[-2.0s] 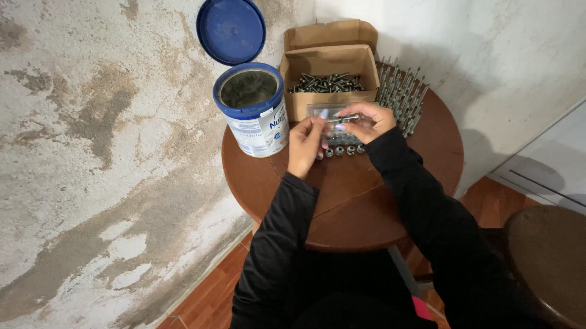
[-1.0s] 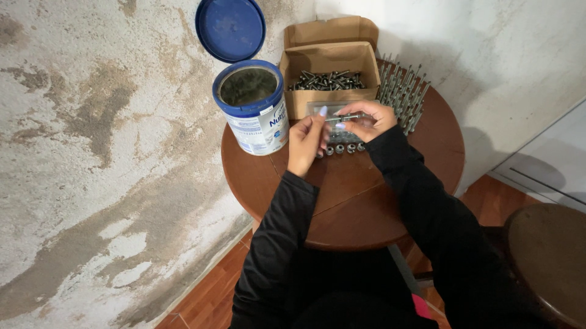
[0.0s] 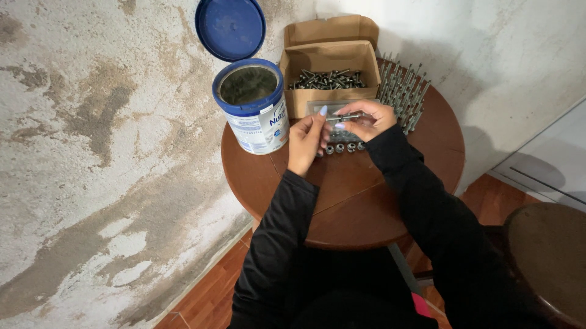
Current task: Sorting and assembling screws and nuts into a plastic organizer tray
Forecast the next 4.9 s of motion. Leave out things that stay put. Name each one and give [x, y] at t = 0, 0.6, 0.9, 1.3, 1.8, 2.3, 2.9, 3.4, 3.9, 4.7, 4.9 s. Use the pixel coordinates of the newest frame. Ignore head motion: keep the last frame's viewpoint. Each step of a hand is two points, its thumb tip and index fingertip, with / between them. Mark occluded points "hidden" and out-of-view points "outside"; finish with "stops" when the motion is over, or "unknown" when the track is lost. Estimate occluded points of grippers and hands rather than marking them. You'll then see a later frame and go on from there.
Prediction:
left hand: [323, 112]/[330, 128] [328, 117]/[332, 124] [331, 118]/[331, 119] [325, 114]/[331, 131] [328, 118]/[332, 123] [325, 113]/[332, 133] [330, 119]/[332, 120] [326, 115]/[333, 129] [331, 120]/[333, 122] stops

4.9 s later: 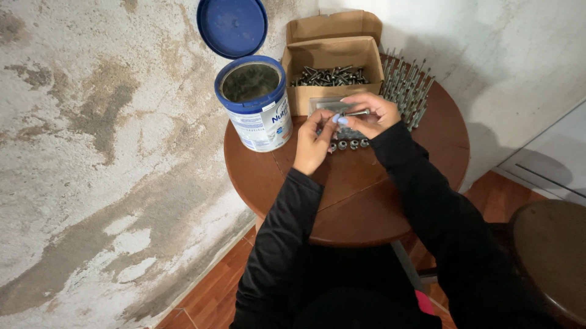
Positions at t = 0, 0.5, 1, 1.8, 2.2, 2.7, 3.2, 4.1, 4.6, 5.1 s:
left hand: [335, 116]/[337, 120] [338, 112]/[335, 108] [337, 113]/[335, 110] [341, 115]/[339, 108] [345, 121]/[341, 112] [342, 118]/[338, 109] [341, 118]/[338, 112] [341, 117]/[338, 106] stops
right hand: [339, 116]/[343, 95] [353, 102]/[349, 119] [346, 114]/[345, 112] [347, 114]/[349, 111] [348, 105]/[355, 128] [347, 116]/[352, 111] [348, 106]/[353, 128] [354, 103]/[352, 120] [351, 112]/[354, 107] [350, 109]/[351, 100]

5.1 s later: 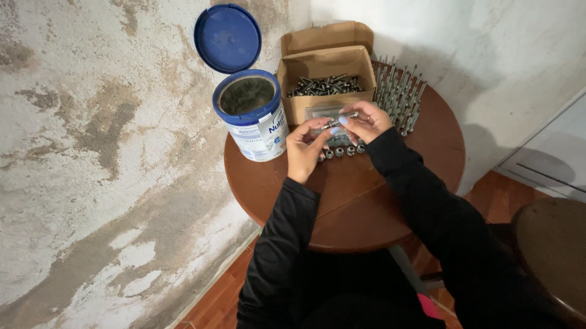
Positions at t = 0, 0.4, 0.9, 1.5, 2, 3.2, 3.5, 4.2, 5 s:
long silver bolt: [341, 121] [340, 123] [342, 122] [342, 120] [345, 126] [366, 150] [403, 136] [426, 105] [429, 102]
small dark nut: [330, 125] [329, 123] [327, 123] [327, 121] [332, 125] [350, 147] [334, 140] [339, 184] [342, 189]
left hand: [335, 128]/[328, 119] [333, 128]/[327, 116] [330, 127]/[325, 118] [331, 125]/[327, 118] [334, 130]/[330, 117] [352, 152]/[346, 145] [338, 145]/[333, 139] [343, 188]/[344, 177] [345, 195]/[346, 184]
right hand: [343, 120]/[343, 111] [344, 115]/[343, 127] [340, 122]/[343, 109] [342, 119]/[342, 120] [346, 110]/[341, 128] [358, 151]/[367, 149] [403, 141]/[408, 133] [425, 108]/[430, 103] [426, 110]/[431, 100]

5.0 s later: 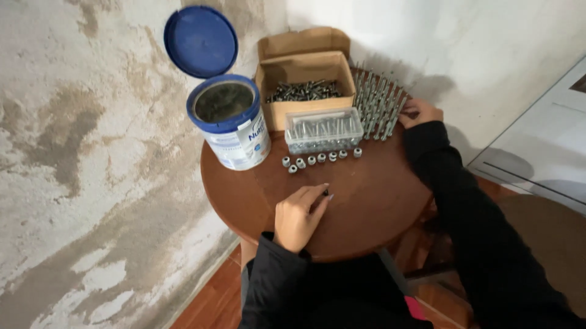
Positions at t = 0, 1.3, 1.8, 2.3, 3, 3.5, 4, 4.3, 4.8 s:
left hand: [329, 197]/[329, 186] [330, 196]/[334, 184] [318, 206]/[311, 178] [312, 210]/[309, 193] [228, 79]/[223, 80] [239, 131]/[234, 125] [244, 119]/[242, 115] [248, 107]/[248, 105] [278, 46]/[274, 50]
right hand: [399, 113]/[404, 104] [334, 199]/[340, 185] [326, 190]/[328, 177] [332, 149]/[329, 144] [328, 181]/[323, 174] [332, 178]/[325, 177] [333, 179]/[325, 173] [334, 172]/[327, 168] [329, 84]/[323, 74]

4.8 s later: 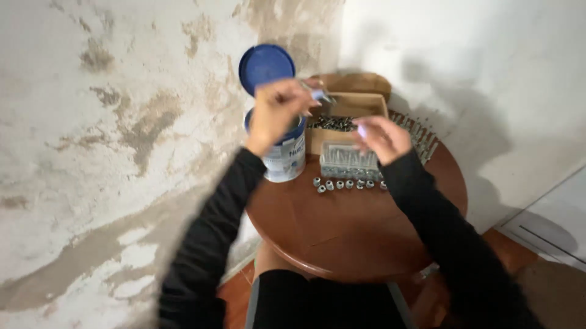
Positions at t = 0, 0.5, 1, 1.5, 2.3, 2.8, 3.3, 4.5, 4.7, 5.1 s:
small dark nut: hidden [344, 142] [359, 153] [365, 152] [359, 157] [361, 155] [360, 156] stops
long silver bolt: [317, 93] [334, 141] [347, 154] [350, 153] [347, 157] [348, 157] [348, 157] stops
left hand: [323, 98]/[320, 101] [340, 143]/[337, 137] [336, 153]/[334, 157] [336, 152]/[337, 158] [336, 154]/[337, 157] [335, 155]/[336, 157] [336, 157]/[336, 160] [336, 156]/[336, 163] [338, 158]/[338, 155] [333, 154]/[338, 167]
right hand: [363, 132]/[358, 122] [348, 145]/[349, 138] [354, 157]/[359, 146] [357, 154]/[361, 144] [353, 160]/[357, 150] [354, 157]/[356, 148] [352, 159]/[356, 148] [351, 164]/[355, 151] stops

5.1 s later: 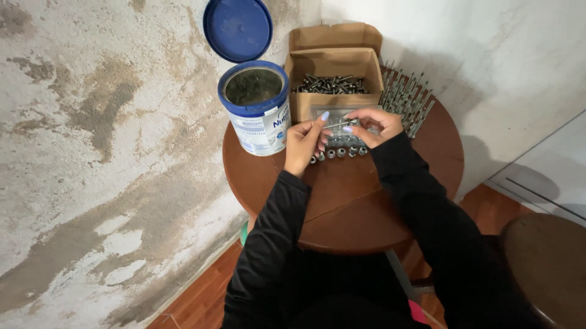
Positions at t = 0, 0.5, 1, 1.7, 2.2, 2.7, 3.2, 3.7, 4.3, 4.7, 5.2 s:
left hand: [325, 117]/[330, 131] [326, 120]/[328, 128] [325, 118]/[330, 134] [331, 124]/[333, 120] stops

